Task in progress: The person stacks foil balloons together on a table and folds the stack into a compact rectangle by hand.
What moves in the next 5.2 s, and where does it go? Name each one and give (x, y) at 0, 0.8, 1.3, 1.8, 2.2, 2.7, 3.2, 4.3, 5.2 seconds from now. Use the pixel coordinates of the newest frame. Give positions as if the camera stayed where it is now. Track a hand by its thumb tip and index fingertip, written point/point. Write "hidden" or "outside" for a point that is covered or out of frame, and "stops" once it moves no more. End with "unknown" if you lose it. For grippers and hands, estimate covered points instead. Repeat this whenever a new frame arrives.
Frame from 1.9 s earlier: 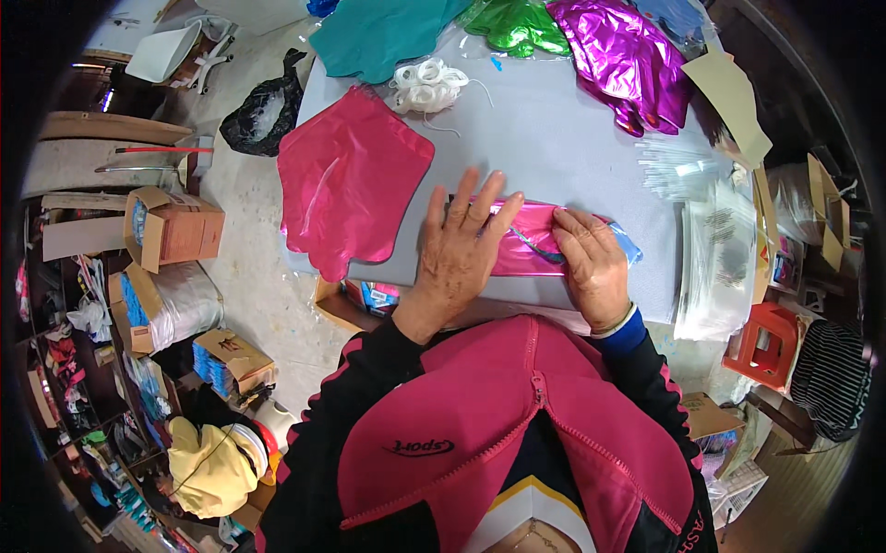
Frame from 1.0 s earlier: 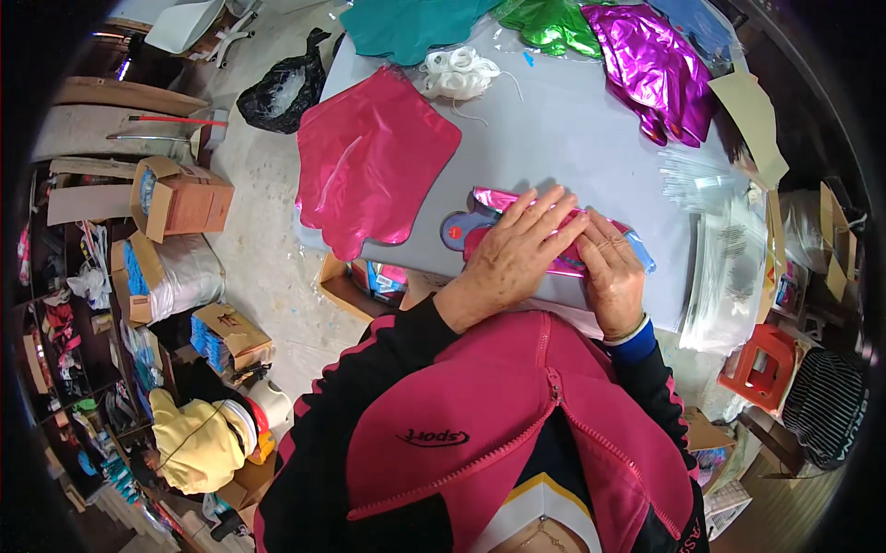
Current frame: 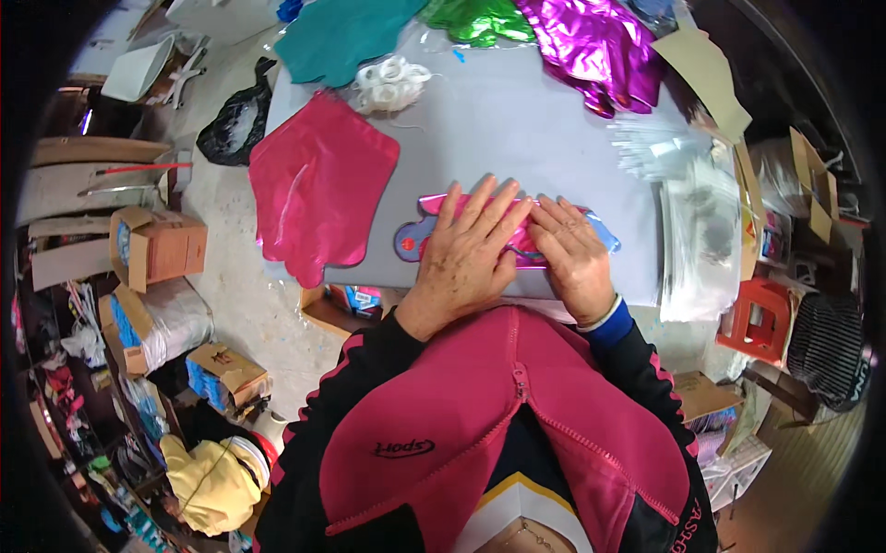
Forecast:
left hand: (506, 251)/(525, 201) (506, 247)/(530, 203) (514, 251)/(538, 212) (520, 260)/(531, 218) (515, 251)/(523, 202) (448, 239)/(442, 189) (456, 256)/(459, 217) (443, 284)/(441, 267) (441, 253)/(423, 256)
right hand: (543, 246)/(536, 227) (507, 296)/(528, 241) (528, 280)/(564, 228) (487, 282)/(514, 203) (504, 270)/(546, 199) (503, 268)/(548, 196) (506, 261)/(545, 194) (571, 284)/(579, 260) (579, 259)/(588, 255)

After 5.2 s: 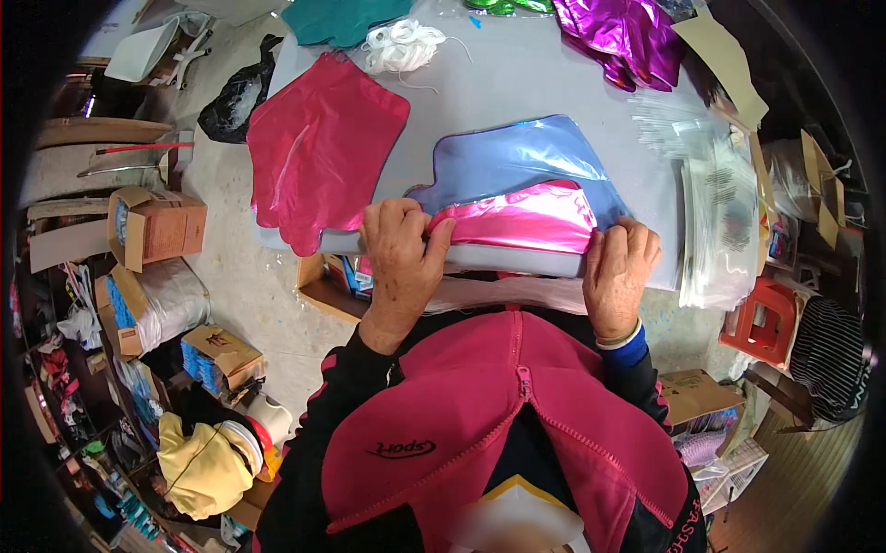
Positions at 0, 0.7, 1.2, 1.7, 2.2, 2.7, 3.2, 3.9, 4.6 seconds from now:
left hand: (448, 223)/(428, 226) (556, 259)/(573, 203) (527, 253)/(537, 195) (517, 244)/(533, 195) (537, 243)/(551, 188) (536, 238)/(547, 187) (537, 238)/(547, 187) (531, 237)/(527, 211) (477, 217)/(462, 174)
right hand: (595, 236)/(605, 232) (593, 237)/(603, 228) (594, 236)/(605, 216) (525, 240)/(562, 172) (551, 215)/(573, 156) (563, 154)/(587, 139) (547, 162)/(558, 137) (560, 213)/(554, 185) (558, 221)/(554, 197)

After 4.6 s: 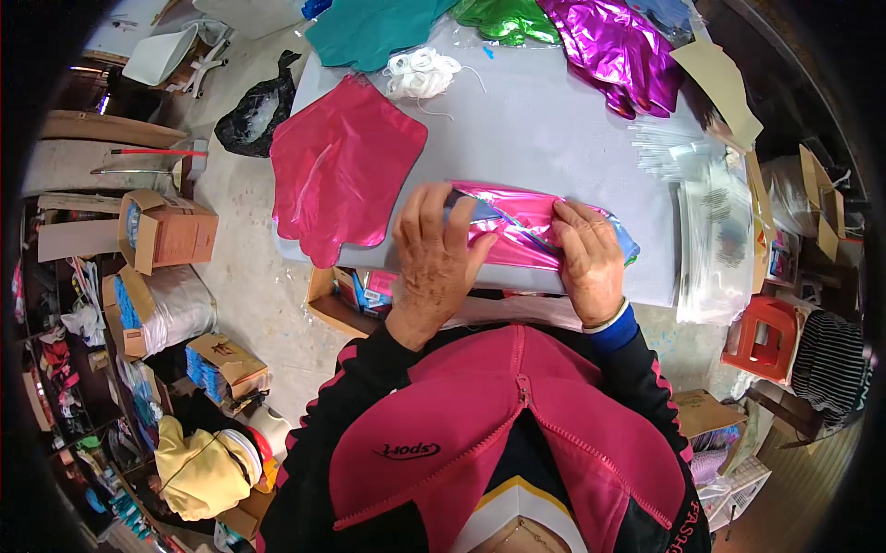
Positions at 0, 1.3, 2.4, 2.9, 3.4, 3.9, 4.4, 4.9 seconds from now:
stack of pink and blue foil balloons: (523, 227) (525, 232) (534, 235) (544, 235) (535, 238) (530, 225) (528, 224) (526, 200)
left hand: (486, 238)/(474, 196) (532, 256)/(548, 199) (543, 251)/(553, 201) (541, 239)/(576, 226) (530, 242)/(579, 216) (529, 236)/(578, 219) (512, 252)/(546, 222) (502, 246)/(523, 223)
right hand: (561, 242)/(558, 219) (562, 246)/(558, 230) (531, 280)/(577, 210) (562, 319)/(578, 268) (579, 296)/(559, 265) (552, 292)/(529, 259) (552, 290)/(533, 259) (545, 221)/(546, 225)

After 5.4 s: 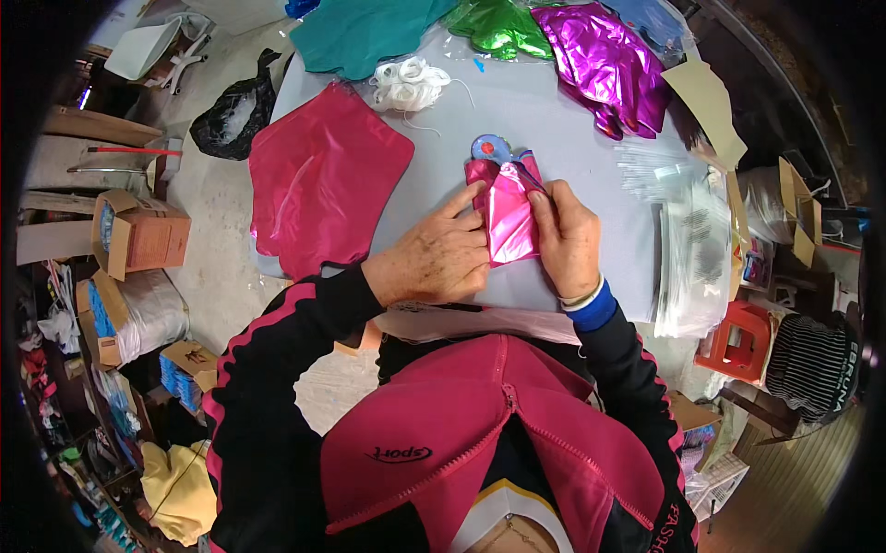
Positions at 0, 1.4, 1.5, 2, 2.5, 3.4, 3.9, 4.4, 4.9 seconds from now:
stack of pink and blue foil balloons: (507, 207) (503, 207) (502, 206) (502, 205) (506, 208) (527, 238) (534, 254) (529, 271) (533, 250)
left hand: (483, 265)/(481, 256) (492, 243)/(483, 225) (508, 253)/(506, 214) (532, 285)/(509, 206) (525, 269)/(509, 202) (521, 266)/(545, 223) (527, 268)/(560, 230) (515, 296)/(568, 271) (520, 267)/(577, 249)
right hand: (532, 194)/(539, 199) (521, 188)/(527, 184) (520, 191)/(525, 181) (523, 178)/(529, 164) (510, 171)/(503, 152) (509, 267)/(545, 199) (524, 312)/(571, 248) (564, 314)/(558, 286) (549, 305)/(534, 278)

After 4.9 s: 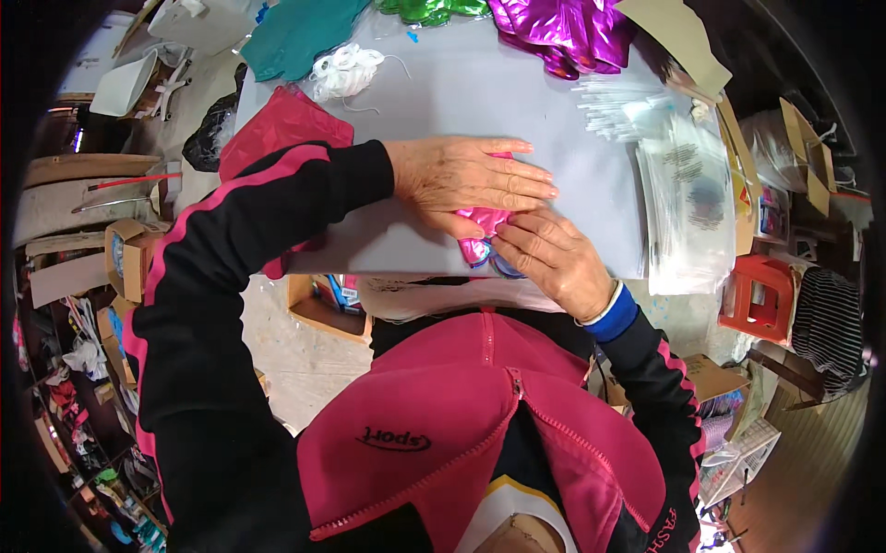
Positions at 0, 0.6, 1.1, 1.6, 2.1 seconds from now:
stack of pink and blue foil balloons: (496, 212) (490, 193) (485, 187) (485, 182) (483, 180)
left hand: (486, 231)/(545, 204) (478, 271)/(494, 201) (481, 267)/(495, 202) (489, 243)/(482, 208) (479, 220)/(468, 207)
right hand: (523, 269)/(499, 240) (524, 258)/(502, 228) (534, 235)/(521, 216) (518, 203)/(522, 195) (517, 196)/(524, 193)

